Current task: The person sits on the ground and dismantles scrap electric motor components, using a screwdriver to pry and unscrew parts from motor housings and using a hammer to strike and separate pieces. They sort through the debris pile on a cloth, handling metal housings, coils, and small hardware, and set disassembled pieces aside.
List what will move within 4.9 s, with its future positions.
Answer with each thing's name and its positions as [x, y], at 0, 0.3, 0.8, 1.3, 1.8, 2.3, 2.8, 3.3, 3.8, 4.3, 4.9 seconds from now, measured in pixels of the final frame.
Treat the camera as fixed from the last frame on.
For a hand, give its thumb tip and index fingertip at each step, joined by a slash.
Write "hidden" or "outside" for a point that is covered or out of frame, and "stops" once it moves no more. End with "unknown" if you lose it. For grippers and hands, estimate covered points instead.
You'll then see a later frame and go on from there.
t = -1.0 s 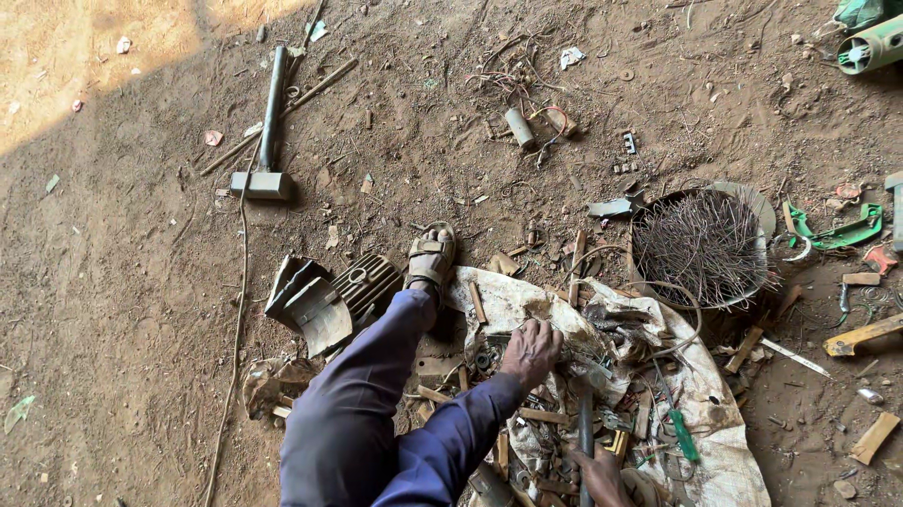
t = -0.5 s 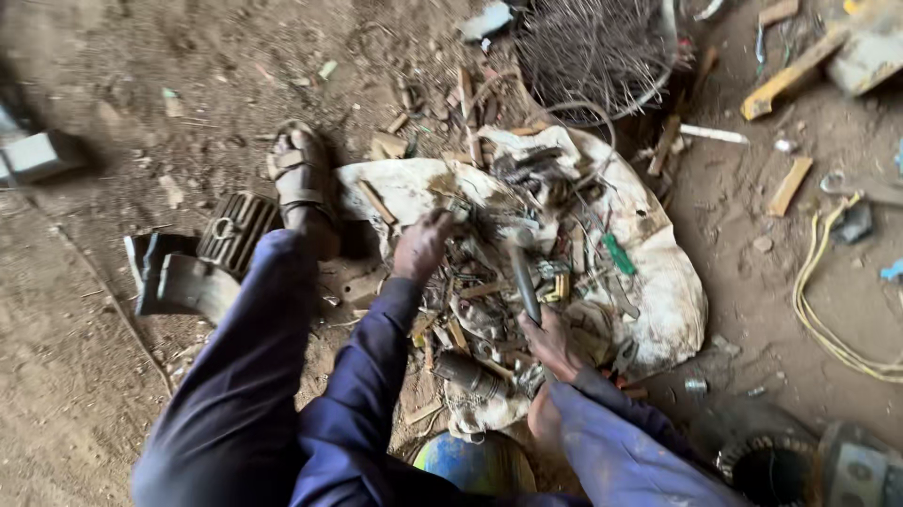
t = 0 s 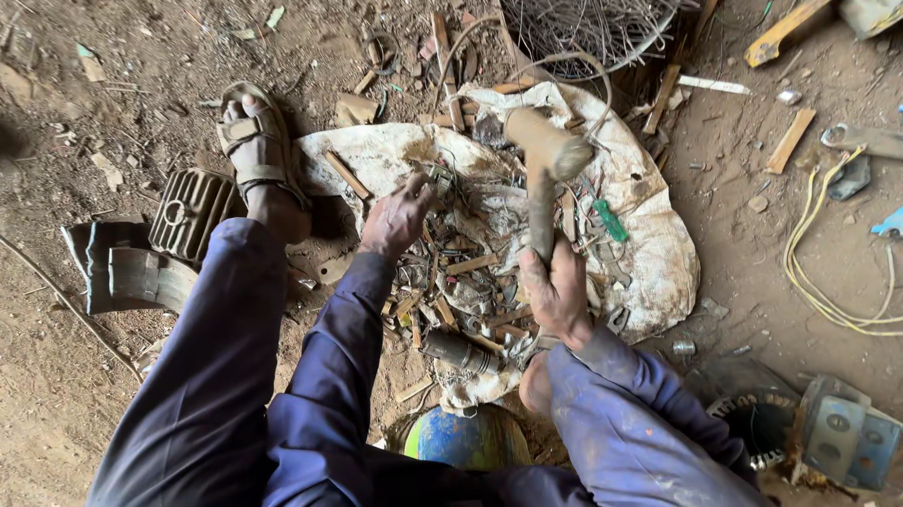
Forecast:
small hammer with gray handle: [542, 186] [478, 221] [505, 191] [480, 209] [481, 228] [475, 232] [602, 254] [745, 264] [529, 197] [504, 234] [487, 265]
small metal motor stator with coil: [439, 183] [437, 185] [435, 179] [435, 184] [437, 184] [438, 179] [438, 179] [438, 179] [438, 179] [481, 190] [531, 203]
left hand: [425, 190]/[439, 177] [433, 187]/[432, 155] [445, 201]/[428, 173] [442, 202]/[408, 158] [438, 174]/[410, 154] [428, 204]/[384, 136] [425, 197]/[387, 144] [435, 206]/[390, 154] [409, 179]/[389, 140] [444, 193]/[450, 159] [526, 257]/[504, 215]
right hand: [526, 253]/[526, 258] [478, 252]/[487, 259] [498, 235]/[500, 246] [480, 245]/[484, 259] [472, 252]/[473, 264] [471, 255]/[479, 270] [504, 243]/[503, 251] [571, 246]/[558, 245] [510, 235]/[521, 253] [472, 260]/[482, 241] [536, 253]/[526, 231]

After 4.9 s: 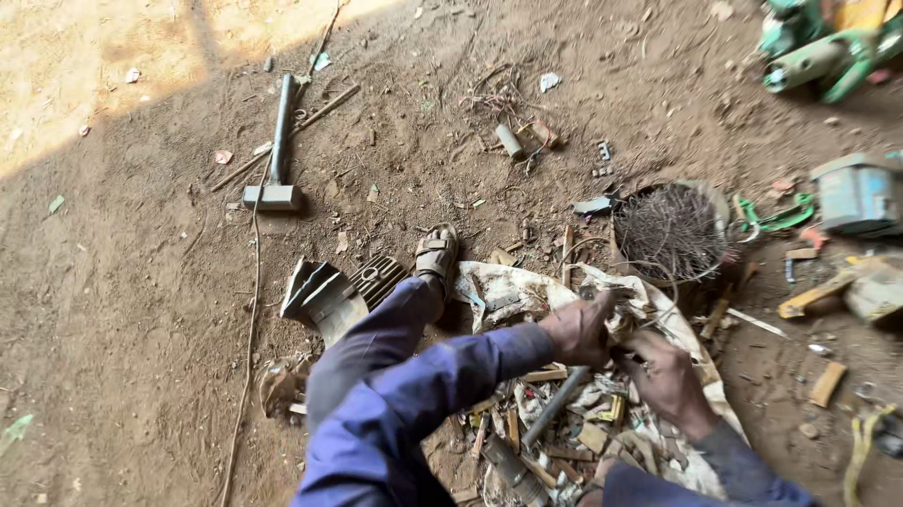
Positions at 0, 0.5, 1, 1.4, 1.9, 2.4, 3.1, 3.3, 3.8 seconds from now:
small metal motor stator with coil: [618, 328] [653, 369] [663, 391] [578, 329] [623, 359] [667, 357] [654, 317] [656, 316] [662, 299]
left hand: [611, 354]/[602, 322] [637, 417]/[648, 339] [637, 427]/[676, 360] [592, 365]/[605, 314] [599, 380]/[611, 337] [627, 371]/[635, 352] [645, 336]/[640, 323] [646, 338]/[644, 321] [656, 323]/[651, 316]
right hand: [617, 357]/[613, 340] [667, 401]/[668, 387] [688, 423]/[694, 404] [706, 379]/[703, 370] [642, 403]/[660, 350] [667, 377]/[675, 340] [656, 360]/[655, 327] [660, 359]/[661, 327] [664, 340]/[661, 311]

